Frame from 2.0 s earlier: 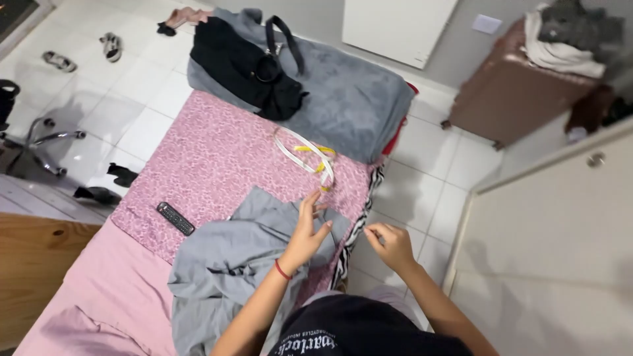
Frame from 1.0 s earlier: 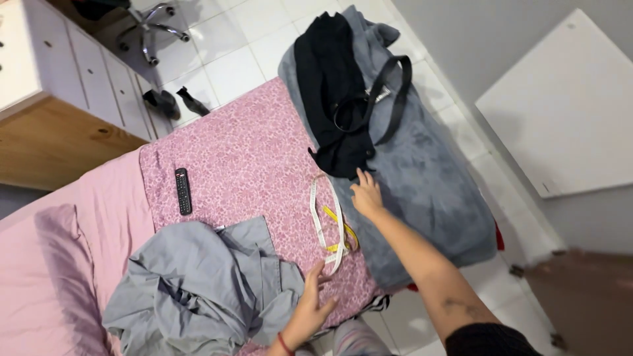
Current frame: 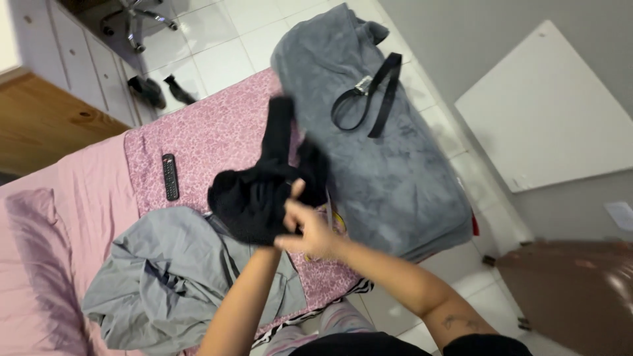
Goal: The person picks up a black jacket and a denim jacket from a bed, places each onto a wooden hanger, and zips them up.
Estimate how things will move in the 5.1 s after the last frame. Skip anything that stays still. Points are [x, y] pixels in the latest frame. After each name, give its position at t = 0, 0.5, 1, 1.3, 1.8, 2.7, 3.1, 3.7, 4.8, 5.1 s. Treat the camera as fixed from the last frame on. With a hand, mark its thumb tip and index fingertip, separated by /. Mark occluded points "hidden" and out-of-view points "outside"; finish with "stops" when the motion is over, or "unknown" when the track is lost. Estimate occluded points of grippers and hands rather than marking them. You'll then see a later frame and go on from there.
black jacket: [265, 193] [247, 255] outside outside outside outside outside outside outside outside
left hand: [305, 202]/[282, 180] [266, 247]/[261, 235] outside outside outside outside outside outside outside outside
right hand: [276, 243]/[292, 228] outside outside outside outside outside outside outside outside outside

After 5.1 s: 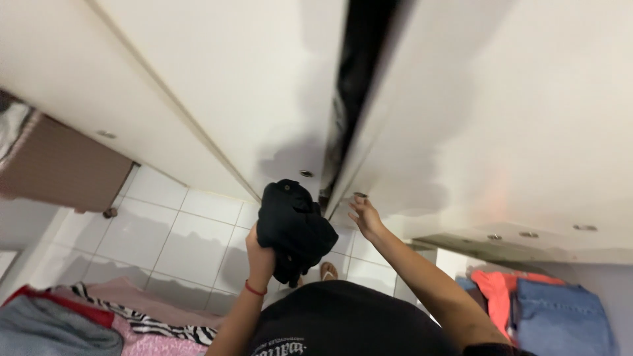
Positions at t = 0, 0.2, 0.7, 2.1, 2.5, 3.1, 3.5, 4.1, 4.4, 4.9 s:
black jacket: [294, 227] [278, 236] [154, 268] outside outside outside outside outside stops
white wardrobe door: [455, 124] outside stops
white wardrobe door: [109, 99] [109, 99] [109, 99] [60, 13] [102, 39] [73, 45] outside stops
left hand: [270, 226]/[273, 228] [259, 233]/[258, 238] [128, 261]/[133, 257] outside outside outside outside outside stops
right hand: [354, 204]/[363, 199] [329, 218]/[334, 212] [173, 247]/[177, 229] [36, 117]/[25, 106] [63, 121]/[64, 111] [48, 112]/[57, 111] outside outside outside outside

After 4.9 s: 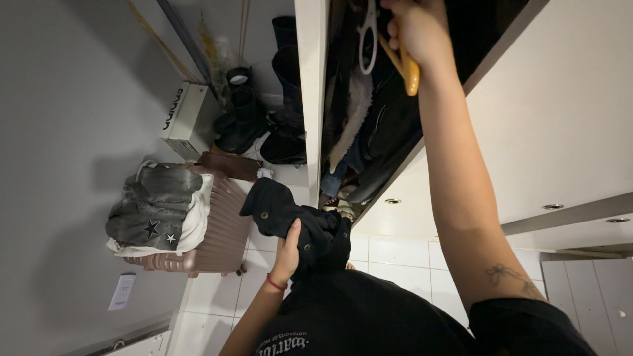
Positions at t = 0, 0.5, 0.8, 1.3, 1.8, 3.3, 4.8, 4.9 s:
black jacket: [309, 229] [309, 228] [315, 227] [318, 215] [331, 207] [305, 193] [252, 234] [248, 236]
wooden hanger: [405, 54] [437, 48] [446, 61] [482, 103] [507, 244] [351, 202] [313, 197] [311, 201]
left hand: [296, 221]/[299, 210] [297, 220]/[301, 208] [302, 219]/[305, 206] [337, 221]/[337, 215] [338, 212]/[323, 222] [294, 186]/[304, 178] [277, 205]/[262, 182] [278, 209]/[267, 182]
right hand: [393, 1]/[387, 6] outside/[427, 4] [452, 33]/[432, 8] [489, 169]/[481, 131] [545, 336]/[526, 302] [364, 239]/[361, 231] [308, 232]/[300, 212] [315, 231]/[292, 217]

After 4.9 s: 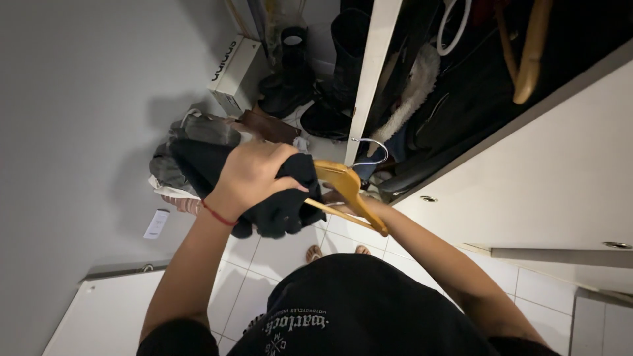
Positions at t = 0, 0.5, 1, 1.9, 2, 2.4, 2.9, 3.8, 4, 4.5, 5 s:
black jacket: [269, 203] [289, 195] [301, 192] [305, 197] [309, 197] [313, 200] [310, 195] [325, 202] [342, 203] [366, 223] [529, 304]
wooden hanger: [338, 184] [308, 150] [302, 143] [323, 160] [319, 160] [312, 161] [316, 149] [342, 156] [357, 167] [390, 202] [574, 279]
left hand: [303, 184]/[296, 154] [270, 167]/[258, 134] [261, 162]/[253, 120] [306, 163]/[297, 154] [298, 167]/[284, 157] [290, 172]/[280, 159] [305, 160]/[294, 149] [332, 174]/[324, 153] [348, 178]/[343, 163] [380, 207]/[378, 191] [546, 282]/[574, 243]
right hand: [336, 211]/[316, 193] [351, 172]/[349, 169] [396, 174]/[379, 154] [376, 166]/[385, 164] [385, 159]/[394, 157] [401, 154]/[411, 154] [400, 154]/[418, 155] [374, 181]/[376, 183] [339, 214]/[346, 211] [435, 237]/[486, 206] [565, 278]/[598, 281]

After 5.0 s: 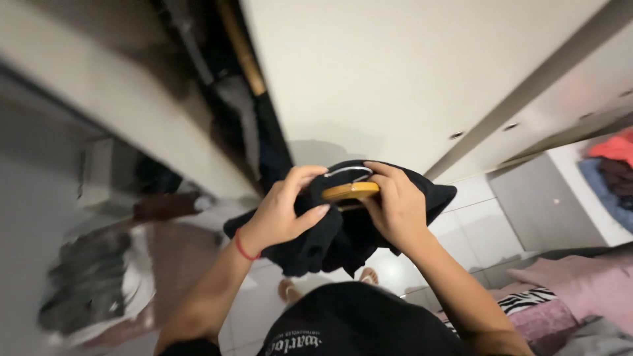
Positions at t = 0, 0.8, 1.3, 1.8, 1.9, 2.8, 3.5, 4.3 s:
black jacket: [336, 227] [534, 150] [548, 105] [547, 116] [555, 117] [564, 135] [520, 144] outside
wooden hanger: [350, 191] [532, 118] [553, 78] [576, 101] [571, 108] [550, 107] [512, 109] outside
left hand: [326, 206]/[324, 169] [481, 88]/[471, 93] [590, 58]/[578, 41] [598, 84]/[602, 71] [596, 91]/[596, 81] [606, 99]/[581, 100] [583, 94]/[556, 96] outside
right hand: [359, 192]/[370, 182] [579, 105]/[602, 97] [583, 69]/[610, 42] [598, 65]/[585, 79] [605, 61]/[610, 73] outside/[626, 74] [559, 111]/[561, 78] outside

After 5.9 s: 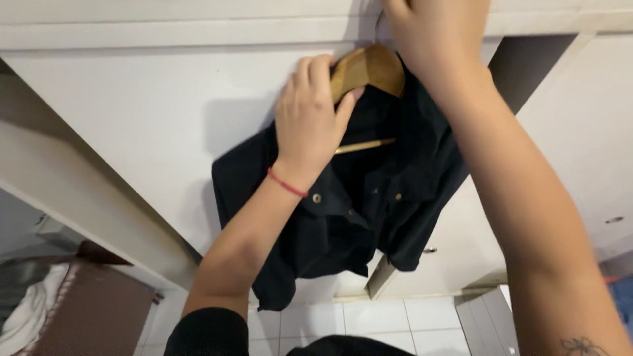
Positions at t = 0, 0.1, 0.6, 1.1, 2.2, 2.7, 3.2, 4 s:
black jacket: [346, 193] [344, 189] [342, 176] [340, 174] stops
left hand: [361, 91]/[333, 68] [344, 123]/[322, 105] [351, 214]/[338, 213] [360, 201]/[359, 199] [361, 200]/[359, 198] [352, 199]/[360, 200] [359, 203]/[354, 187] [374, 196]/[364, 191]
right hand: outside/[430, 27] [414, 31]/[435, 71] [365, 201]/[390, 184] [372, 201]/[383, 197] [371, 200]/[371, 203] [359, 202]/[378, 205] [371, 193]/[378, 202] [373, 193]/[380, 201]

